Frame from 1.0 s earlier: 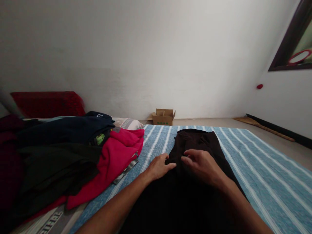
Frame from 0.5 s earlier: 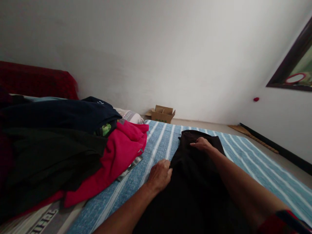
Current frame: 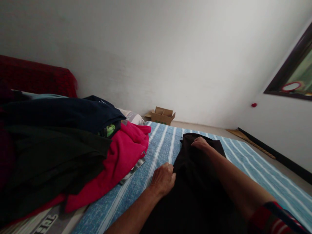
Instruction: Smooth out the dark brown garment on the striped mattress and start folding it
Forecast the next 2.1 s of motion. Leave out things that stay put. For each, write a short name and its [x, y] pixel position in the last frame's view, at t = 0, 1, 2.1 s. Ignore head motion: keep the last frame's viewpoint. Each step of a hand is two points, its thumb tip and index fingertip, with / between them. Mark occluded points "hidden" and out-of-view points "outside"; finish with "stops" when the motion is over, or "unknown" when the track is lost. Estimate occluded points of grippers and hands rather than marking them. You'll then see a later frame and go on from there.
right hand: [190, 140]/[192, 143] [183, 130]/[184, 130] [190, 139]/[192, 141]

